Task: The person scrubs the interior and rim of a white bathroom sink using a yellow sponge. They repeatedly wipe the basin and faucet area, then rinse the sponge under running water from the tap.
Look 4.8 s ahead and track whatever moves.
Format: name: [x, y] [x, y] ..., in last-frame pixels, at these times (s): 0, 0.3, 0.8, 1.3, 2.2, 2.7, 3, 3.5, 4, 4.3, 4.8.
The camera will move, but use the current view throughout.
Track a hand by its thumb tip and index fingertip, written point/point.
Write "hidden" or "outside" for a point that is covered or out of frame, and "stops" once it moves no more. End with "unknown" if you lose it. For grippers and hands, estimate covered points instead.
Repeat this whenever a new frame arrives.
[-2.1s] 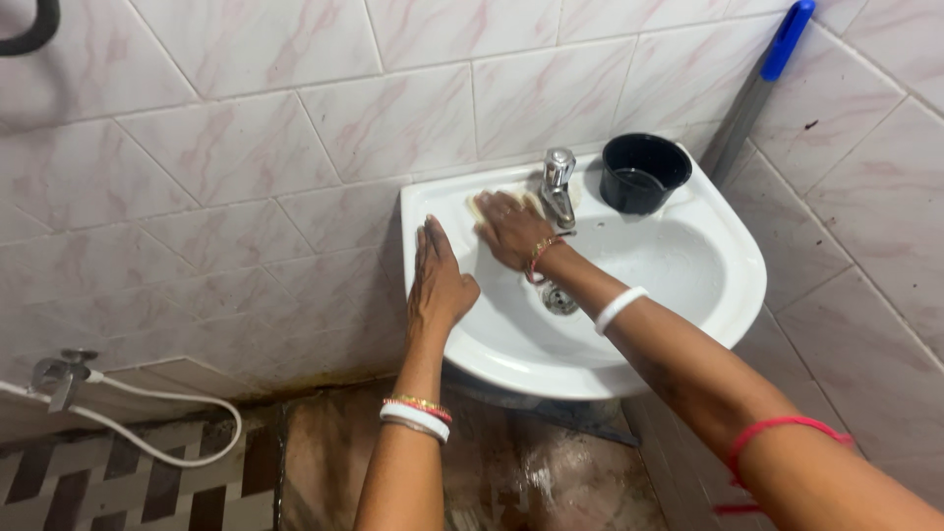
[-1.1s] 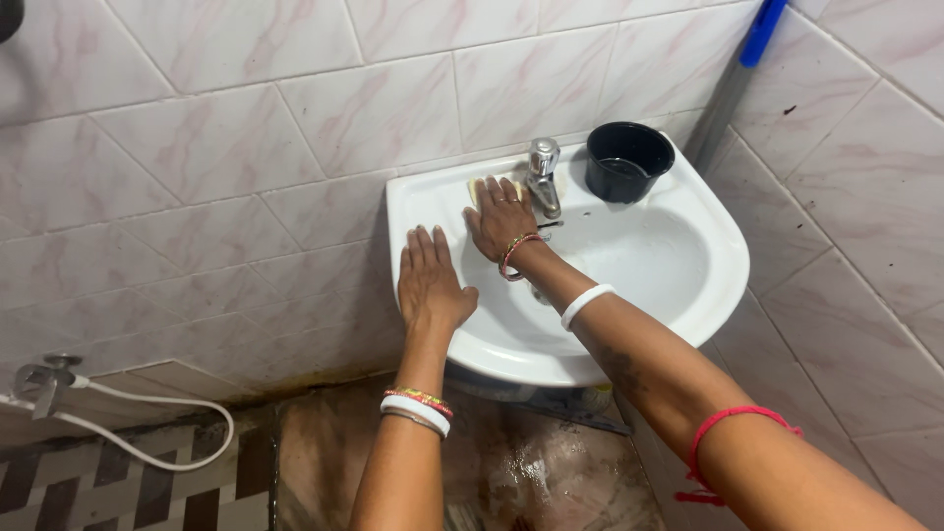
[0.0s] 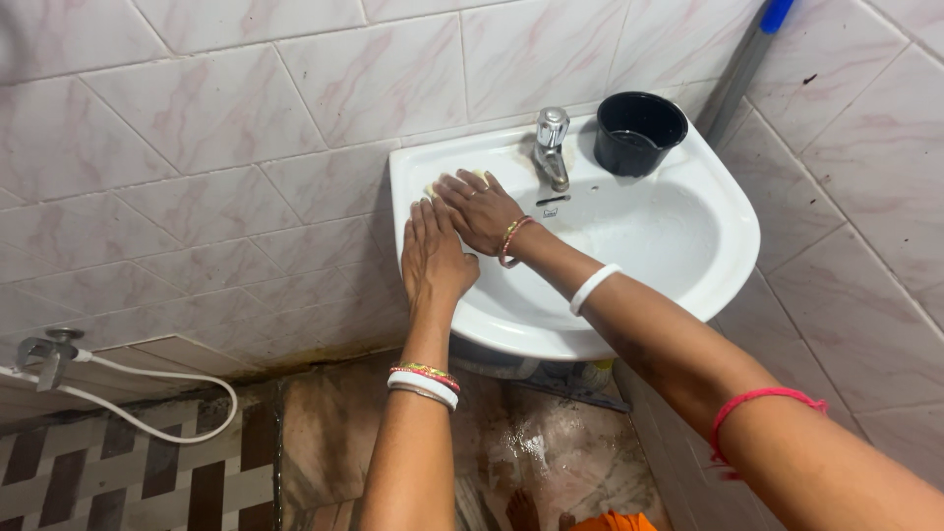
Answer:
yellow sponge: [454, 190] [498, 164] [479, 177] [496, 177] [498, 163] [499, 167] [457, 186] [472, 178] [466, 178] [493, 166] [496, 164]
right hand: [454, 211]/[446, 179] [473, 185]/[483, 155] [463, 205]/[464, 168] [497, 207]/[490, 164] [477, 184]/[479, 153] [480, 191]/[481, 160] [452, 212]/[443, 183] [455, 202]/[450, 170] [453, 202]/[448, 171] [473, 192]/[478, 161] [479, 191]/[479, 161]

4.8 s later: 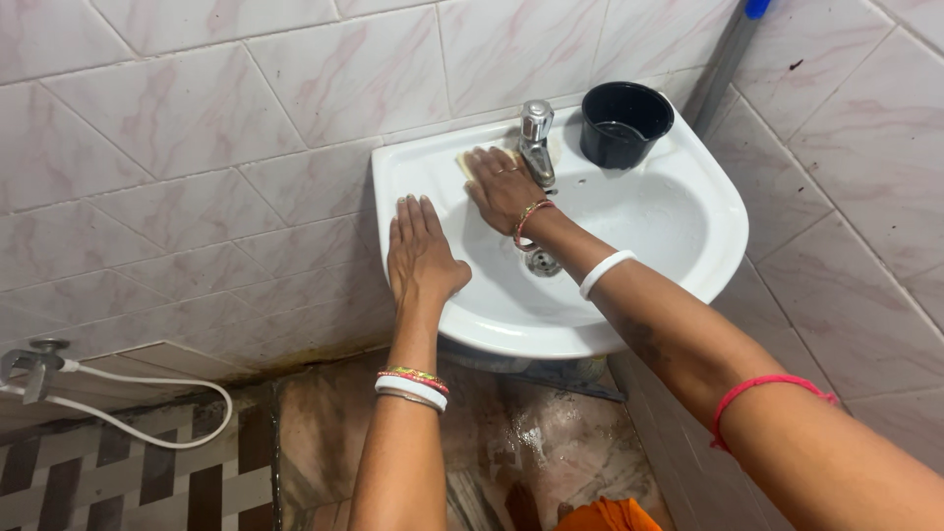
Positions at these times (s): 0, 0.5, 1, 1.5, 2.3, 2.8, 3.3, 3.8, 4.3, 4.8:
yellow sponge: [484, 162] [452, 192] [481, 165] [416, 187] [498, 329] [590, 322] [675, 248] [675, 215] [657, 191] [650, 180]
left hand: [450, 263]/[418, 197] [447, 241]/[413, 192] [446, 239]/[408, 207] [430, 227]/[394, 196] [451, 247]/[422, 215] [508, 277]/[471, 234] [502, 275]/[457, 233] [471, 258]/[424, 219] [471, 255]/[425, 214] [465, 253]/[419, 209]
right hand: [467, 191]/[466, 159] [438, 228]/[420, 196] [467, 186]/[469, 154] [417, 217]/[399, 189] [520, 340]/[476, 324] [601, 322]/[572, 307] [687, 253]/[701, 211] [691, 212]/[693, 169] [670, 192]/[665, 150] [665, 183]/[657, 143]

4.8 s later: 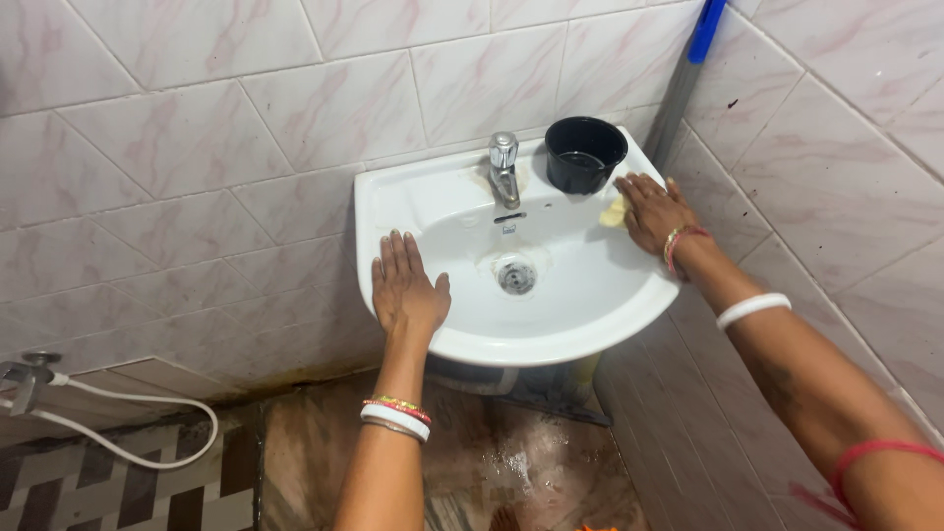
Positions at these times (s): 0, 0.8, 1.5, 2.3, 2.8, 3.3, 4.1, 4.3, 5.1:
yellow sponge: [617, 212] [620, 213] [635, 240] [633, 269] [650, 246] [638, 254] [551, 343] [487, 339] [499, 346]
right hand: [630, 215]/[623, 180] [634, 218]/[626, 185] [646, 242]/[643, 198] [649, 269]/[634, 231] [668, 255]/[663, 216] [651, 252]/[638, 223] [559, 344]/[536, 329] [505, 345]/[488, 326] [516, 358]/[488, 346]

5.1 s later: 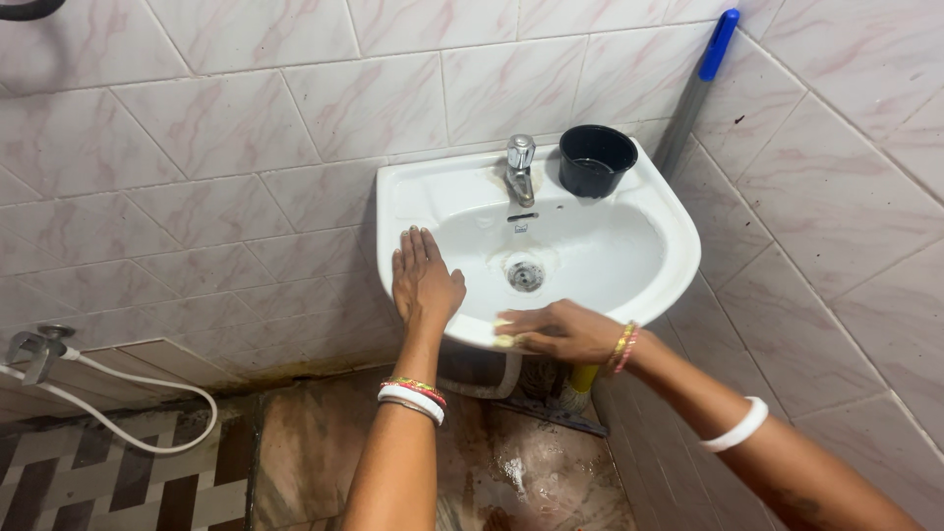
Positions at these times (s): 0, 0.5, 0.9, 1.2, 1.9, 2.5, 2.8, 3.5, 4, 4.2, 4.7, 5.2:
yellow sponge: [507, 332] [465, 320] [518, 330] [489, 326] [593, 314] [631, 293] [662, 267] [662, 254] [543, 329] [620, 294] [648, 242] [546, 313]
left hand: [456, 272]/[420, 230] [456, 266]/[420, 231] [456, 265]/[420, 231] [462, 269]/[424, 230] [515, 287]/[481, 248] [509, 289]/[474, 250] [510, 290]/[474, 251] [508, 287]/[473, 251] [506, 286]/[470, 250] [503, 285]/[469, 250] [504, 283]/[467, 247] [502, 274]/[466, 240]
right hand: [523, 343]/[497, 332] [477, 326]/[463, 310] [528, 335]/[511, 322] [497, 333]/[477, 315] [606, 316]/[580, 303] [652, 292]/[627, 279] [675, 269]/[652, 256] [677, 259]/[654, 243] [551, 332]/[527, 314] [633, 301]/[610, 282] [669, 244]/[643, 222] [555, 314]/[527, 294]

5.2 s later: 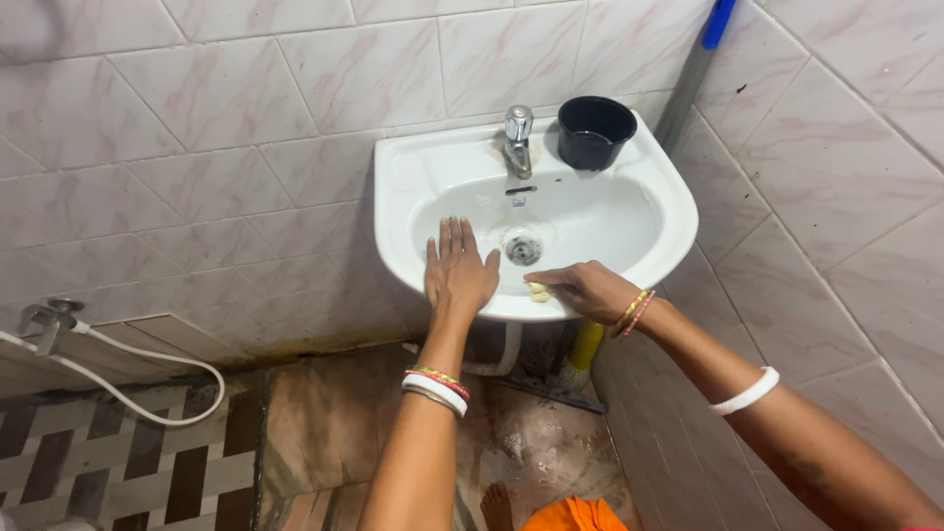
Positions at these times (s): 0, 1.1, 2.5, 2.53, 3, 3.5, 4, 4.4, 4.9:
yellow sponge: [540, 291] [486, 291] [466, 178] [462, 180] [437, 194] [457, 180] [471, 171] [476, 162] [478, 169]
left hand: [496, 253]/[460, 219] [427, 220]/[402, 203] [447, 249]/[412, 194] stops
right hand: [549, 292]/[520, 272] [495, 283]/[472, 271] [465, 187]/[463, 158] [462, 191]/[460, 161] [447, 197]/[444, 169] [461, 186]/[457, 160] [471, 184]/[467, 160] [476, 179]/[467, 169] [469, 199]/[464, 168]

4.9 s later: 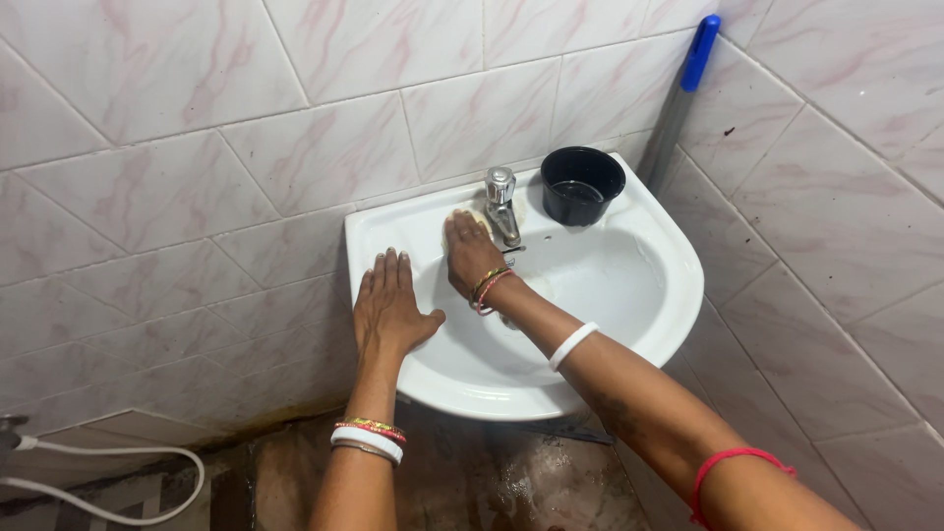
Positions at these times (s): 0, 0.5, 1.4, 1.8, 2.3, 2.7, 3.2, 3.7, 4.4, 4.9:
yellow sponge: [466, 220] [442, 221] [404, 235] [430, 242] [430, 244] [437, 220] [469, 221] [462, 230] [466, 219] [462, 226]
left hand: [441, 316]/[400, 253] [440, 313]/[400, 252] [423, 312]/[375, 252] [426, 311]/[380, 251] stops
right hand: [459, 252]/[451, 219] [428, 251]/[425, 219] [391, 270]/[381, 243] [428, 272]/[414, 248] [438, 273]/[413, 250] [439, 248]/[422, 223] [450, 248]/[445, 219] [461, 259]/[442, 233] [449, 250]/[443, 222] [450, 258]/[441, 228]

